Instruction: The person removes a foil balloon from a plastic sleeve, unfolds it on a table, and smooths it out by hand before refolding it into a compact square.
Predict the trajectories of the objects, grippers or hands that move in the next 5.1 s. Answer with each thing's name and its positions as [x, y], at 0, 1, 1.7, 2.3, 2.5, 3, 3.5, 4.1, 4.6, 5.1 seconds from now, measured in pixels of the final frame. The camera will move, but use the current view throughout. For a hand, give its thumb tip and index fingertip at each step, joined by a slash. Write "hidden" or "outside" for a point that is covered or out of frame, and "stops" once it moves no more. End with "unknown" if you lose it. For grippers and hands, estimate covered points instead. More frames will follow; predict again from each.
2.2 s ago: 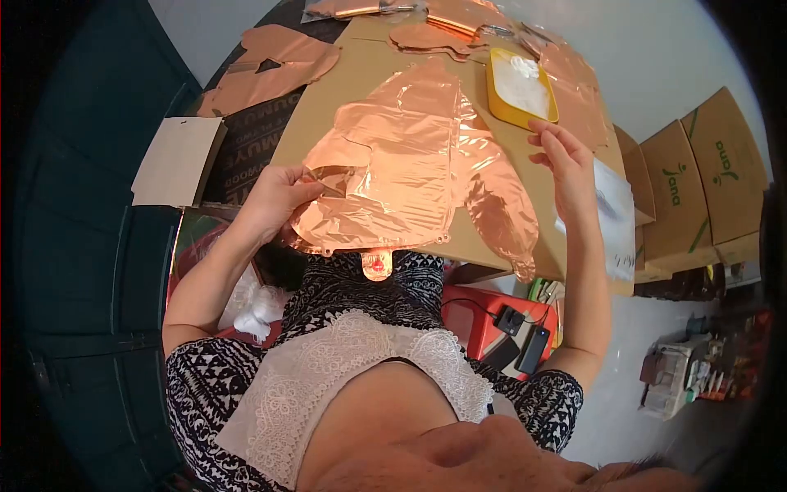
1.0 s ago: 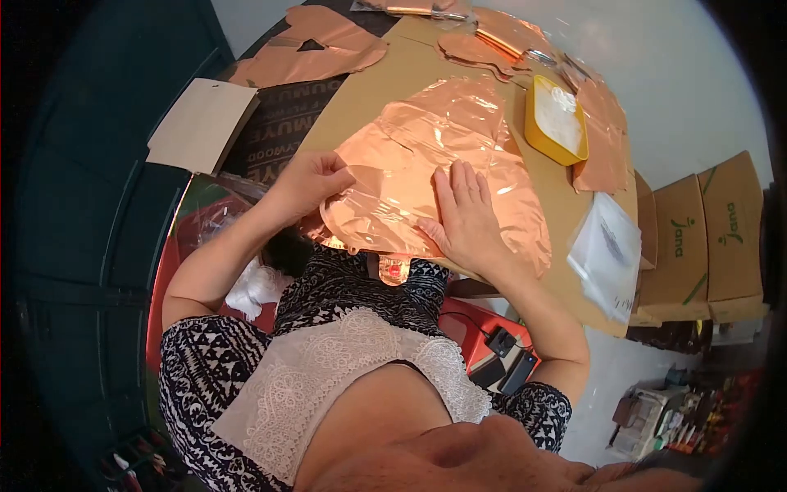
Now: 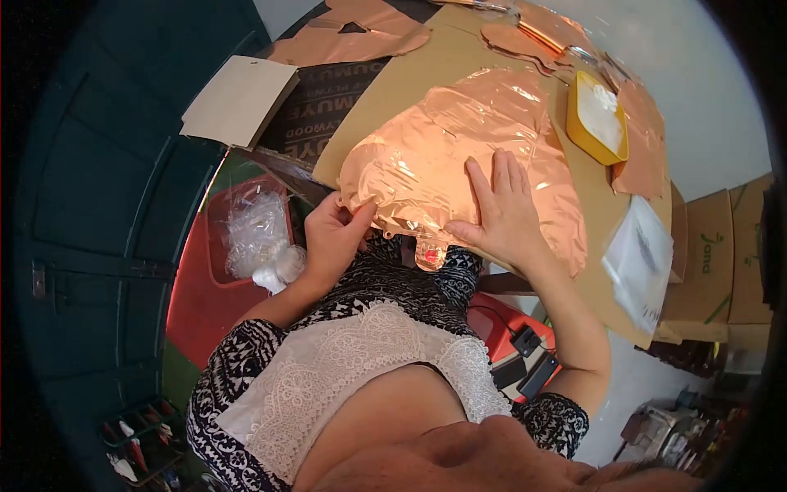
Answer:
rose-gold foil balloon: [465, 162] [491, 161] [491, 162] [496, 163] [497, 163] [491, 165] [490, 165] [484, 164] [486, 165] [492, 167]
left hand: [371, 204]/[371, 201] [418, 233]/[438, 201] [431, 151]/[451, 152] [439, 145]/[473, 136] [410, 175]/[439, 159] [436, 250]/[454, 182] [422, 179]/[437, 154] [434, 174]/[438, 172] [450, 167]/[437, 170] [412, 272]/[437, 181]

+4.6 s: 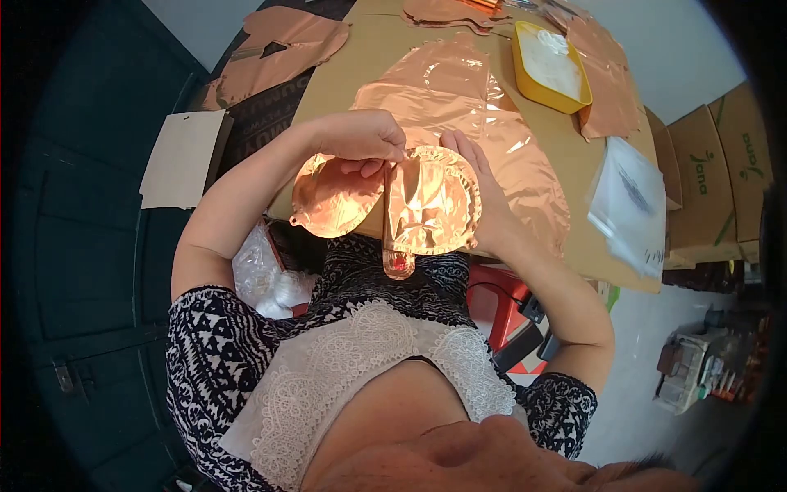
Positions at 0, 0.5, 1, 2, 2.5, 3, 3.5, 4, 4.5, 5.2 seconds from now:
left hand: [396, 159]/[384, 167] [382, 272]/[382, 179] [391, 235]/[369, 177] [404, 227]/[352, 170] [398, 236]/[375, 197] [398, 236]/[394, 185] [397, 244]/[399, 179] [400, 243]/[393, 183] [403, 240]/[406, 181] [412, 248]/[422, 189]

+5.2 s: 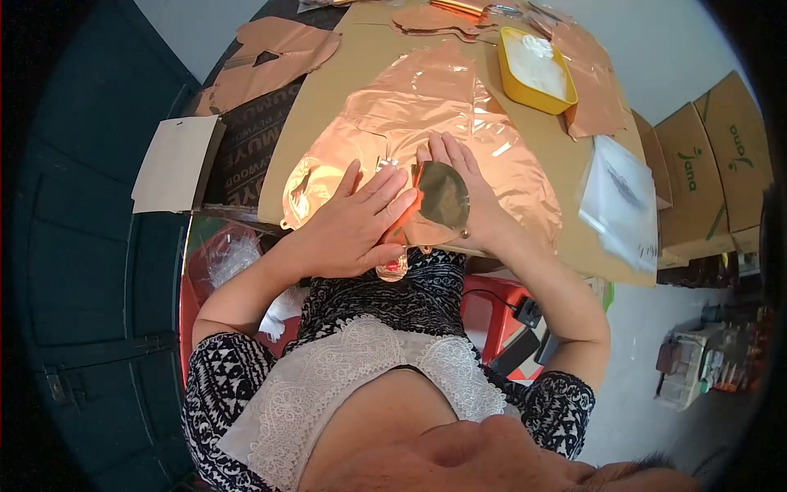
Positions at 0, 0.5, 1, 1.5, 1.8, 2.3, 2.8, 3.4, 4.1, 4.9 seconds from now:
rose-gold foil balloon: [424, 154] [418, 153] [415, 148] [410, 149] [407, 151] [410, 149] [413, 148] [419, 147] [418, 148] [444, 155]
left hand: [401, 251]/[410, 191] [403, 270]/[407, 192] [404, 276]/[408, 192] [327, 170]/[312, 155] [316, 157]/[299, 162] [312, 145]/[305, 151] [313, 143]/[311, 146] [315, 139]/[312, 141] [320, 147]/[307, 152] [394, 136]/[394, 145]
right hand: [420, 218]/[423, 147] [479, 161]/[483, 119] [415, 188]/[427, 137] [411, 190]/[424, 136] [407, 196]/[419, 137] [410, 189]/[422, 136] [413, 187]/[423, 136] unknown

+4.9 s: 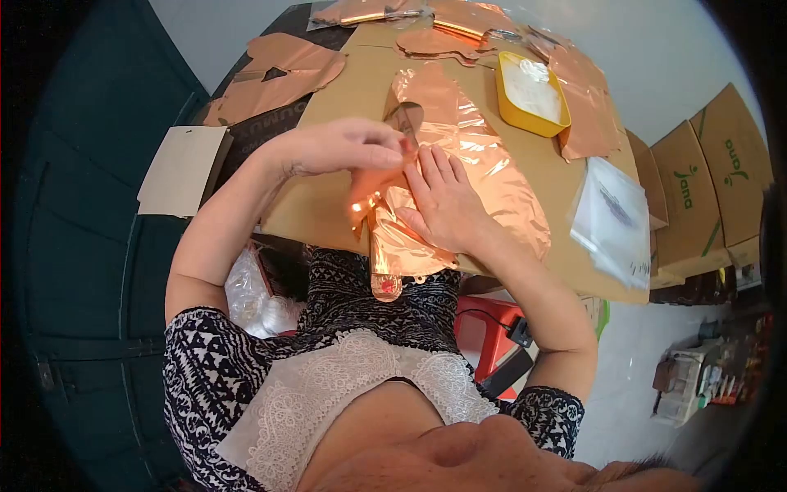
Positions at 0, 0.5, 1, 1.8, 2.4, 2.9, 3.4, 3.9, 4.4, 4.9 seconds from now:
rose-gold foil balloon: [437, 175] [441, 175] [436, 175] [433, 174] [439, 178] [440, 176] [414, 171] [419, 177] [415, 182] [409, 183]
left hand: [388, 155]/[389, 163] [403, 147]/[396, 110] [416, 156]/[412, 116] [418, 185]/[411, 119] [418, 189]/[411, 118] [419, 189]/[411, 119] [396, 173]/[413, 117] [386, 159]/[413, 120] [380, 163]/[408, 118] [385, 162]/[406, 118]
right hand: [404, 208]/[414, 161] [423, 232]/[429, 153] [432, 210]/[424, 157] [393, 300]/[378, 240] [517, 284]/[498, 315] [542, 275]/[532, 282] [410, 266]/[408, 257] [474, 149]/[477, 129] [442, 129]/[451, 101] [434, 178]/[436, 132]

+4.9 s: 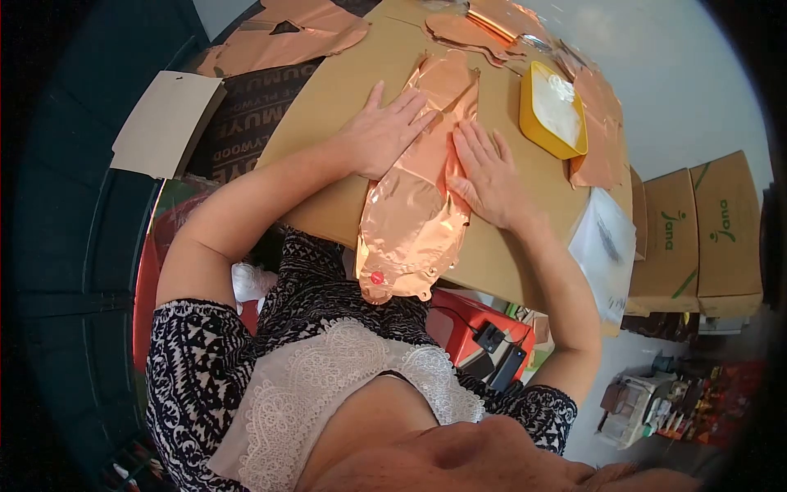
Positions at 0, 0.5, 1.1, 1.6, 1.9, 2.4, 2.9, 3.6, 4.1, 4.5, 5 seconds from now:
left hand: [397, 149]/[430, 108] [399, 145]/[433, 108] [408, 142]/[432, 109] [412, 137]/[434, 94] [409, 107]/[432, 77] [423, 82]/[437, 62] [463, 132]/[479, 99] [465, 140]/[474, 99] [469, 149]/[482, 108] [427, 145]/[454, 110] [379, 194]/[408, 154]
right hand: [449, 179]/[459, 132] [437, 217]/[438, 165] [433, 215]/[435, 166] [427, 226]/[427, 169] [428, 228]/[423, 175] unknown

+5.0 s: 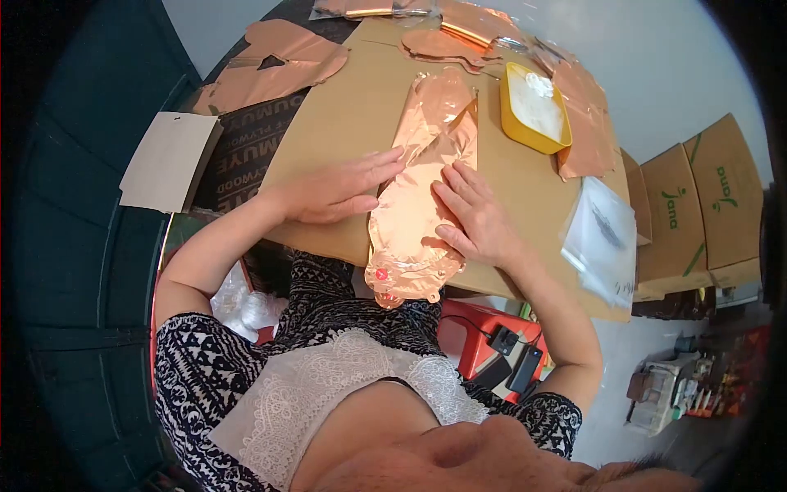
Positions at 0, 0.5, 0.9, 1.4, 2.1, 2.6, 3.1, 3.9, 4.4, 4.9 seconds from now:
left hand: [376, 203]/[400, 163] [376, 227]/[403, 195] [376, 232]/[403, 198] [385, 243]/[412, 201] [371, 196]/[394, 181] [378, 187]/[405, 165] [367, 194]/[402, 173] [377, 223]/[403, 203] [385, 227]/[391, 219] [372, 243]/[384, 234]
right hand: [439, 229]/[443, 185] [455, 207]/[461, 165] [447, 159]/[473, 124] [440, 123]/[463, 106] [469, 241]/[480, 192] [454, 263]/[472, 199] [456, 275]/[461, 216] [467, 263]/[450, 229] [482, 264]/[493, 215] [461, 284]/[468, 239]

